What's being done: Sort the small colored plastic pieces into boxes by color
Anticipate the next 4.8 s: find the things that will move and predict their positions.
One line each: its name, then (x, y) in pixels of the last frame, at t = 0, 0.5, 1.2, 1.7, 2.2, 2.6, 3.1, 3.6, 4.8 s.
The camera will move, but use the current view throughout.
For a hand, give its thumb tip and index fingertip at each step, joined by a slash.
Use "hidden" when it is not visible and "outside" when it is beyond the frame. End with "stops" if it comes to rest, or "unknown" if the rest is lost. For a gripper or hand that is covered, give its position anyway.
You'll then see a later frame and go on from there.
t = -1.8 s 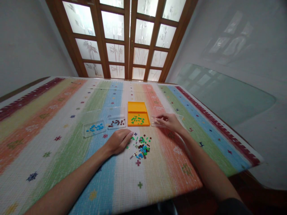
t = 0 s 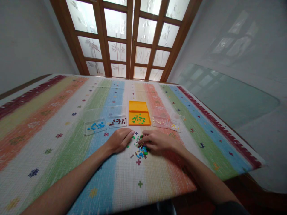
small beige plastic piece: hidden hidden (141, 140) (155, 121) hidden hidden hidden hidden hidden
right hand: (145, 145)/(139, 147) (144, 146)/(140, 148) (143, 145)/(143, 147) (157, 122)/(155, 124) (160, 119)/(158, 118) (161, 119)/(160, 120) (145, 143)/(143, 143) (142, 144)/(143, 140) (143, 138)/(143, 140)

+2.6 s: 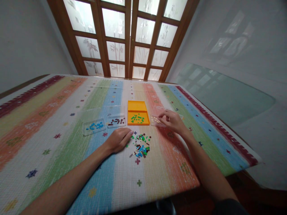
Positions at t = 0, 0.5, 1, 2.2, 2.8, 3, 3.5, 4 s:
right hand: (159, 118)/(159, 120) (144, 143)/(142, 142) (141, 143)/(142, 139) (142, 138)/(142, 139) (143, 141)/(141, 141) stops

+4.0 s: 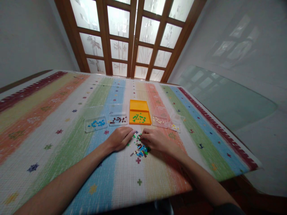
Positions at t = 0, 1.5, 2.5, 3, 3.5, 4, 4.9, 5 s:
right hand: (143, 141)/(142, 143) (152, 127)/(149, 128) (144, 135)/(144, 137) (162, 121)/(162, 121) (155, 130)/(153, 130) (142, 142)/(138, 143) (140, 144)/(139, 143) (140, 144)/(139, 144)

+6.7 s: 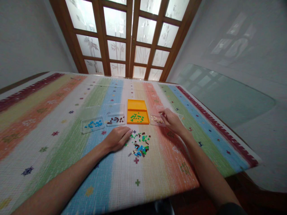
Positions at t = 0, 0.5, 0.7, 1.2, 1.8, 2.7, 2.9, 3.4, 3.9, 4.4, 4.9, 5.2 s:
small green plastic piece: (133, 137) (133, 137) (133, 137) (133, 137) (133, 137) (133, 137) (133, 137) (129, 137) (135, 124) (140, 114) hidden hidden
left hand: (132, 132)/(129, 139) (131, 131)/(128, 138) (131, 131)/(128, 138) (131, 131)/(128, 138) (131, 131)/(129, 138) (128, 131)/(132, 132) (123, 128)/(129, 128) (124, 128)/(128, 129) (124, 128)/(129, 129) (125, 129)/(129, 130) (126, 129)/(130, 131) (131, 137)/(133, 137)
right hand: (161, 115)/(158, 115) (136, 143)/(134, 143) (135, 144)/(135, 144) (137, 138)/(137, 140) (163, 118)/(163, 120) (138, 137)/(135, 136) (132, 139)/(130, 136) (129, 136)/(129, 138) (135, 133)/(131, 132) (142, 115)/(139, 115) (145, 115)/(143, 115) (148, 125)/(147, 126)

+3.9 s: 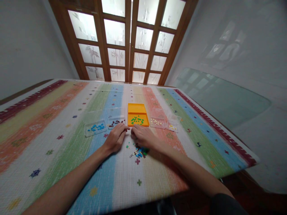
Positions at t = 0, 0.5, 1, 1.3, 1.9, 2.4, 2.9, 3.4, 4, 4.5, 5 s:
small green plastic piece: (135, 127) (140, 117) hidden hidden hidden hidden hidden hidden hidden hidden hidden
small brown plastic piece: hidden hidden hidden hidden hidden (139, 147) (131, 132) (113, 120) hidden hidden hidden
left hand: (125, 131)/(130, 132) (126, 131)/(130, 133) (127, 132)/(131, 133) (132, 139)/(134, 139) (137, 146)/(140, 148) (138, 148)/(140, 150) (130, 133)/(130, 133) (114, 120)/(113, 120) (120, 124)/(122, 119) (137, 139)/(140, 138) (139, 139)/(140, 141)
right hand: (135, 135)/(132, 134) (142, 118)/(139, 118) (145, 117)/(143, 118) (148, 127)/(147, 128) (148, 132)/(148, 133) (148, 132)/(147, 134) (149, 132)/(148, 135) (147, 133)/(148, 137) (147, 134)/(147, 136) (146, 137)/(143, 137) (145, 136)/(142, 138)

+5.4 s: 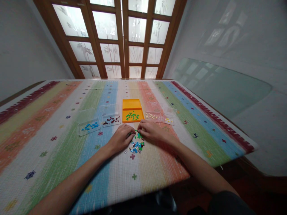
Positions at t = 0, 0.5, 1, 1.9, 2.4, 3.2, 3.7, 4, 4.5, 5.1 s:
flat brown plastic piece: hidden hidden hidden hidden hidden (143, 125) (135, 130) (133, 131) (114, 119) hidden
left hand: (135, 135)/(136, 136) (135, 135)/(138, 135) (133, 134)/(136, 137) (105, 118)/(109, 116) (125, 130)/(129, 128) (132, 134)/(135, 132) (132, 135)/(136, 132) (131, 134)/(136, 131) (113, 121)/(115, 118) (107, 120)/(114, 115)
right hand: (140, 131)/(139, 133) (141, 129)/(141, 131) (143, 128)/(143, 130) (143, 129)/(143, 132) (143, 130)/(141, 131) (141, 128)/(141, 130) (134, 133)/(133, 134) (138, 132)/(131, 133) (139, 129)/(136, 128) (142, 127)/(138, 127)

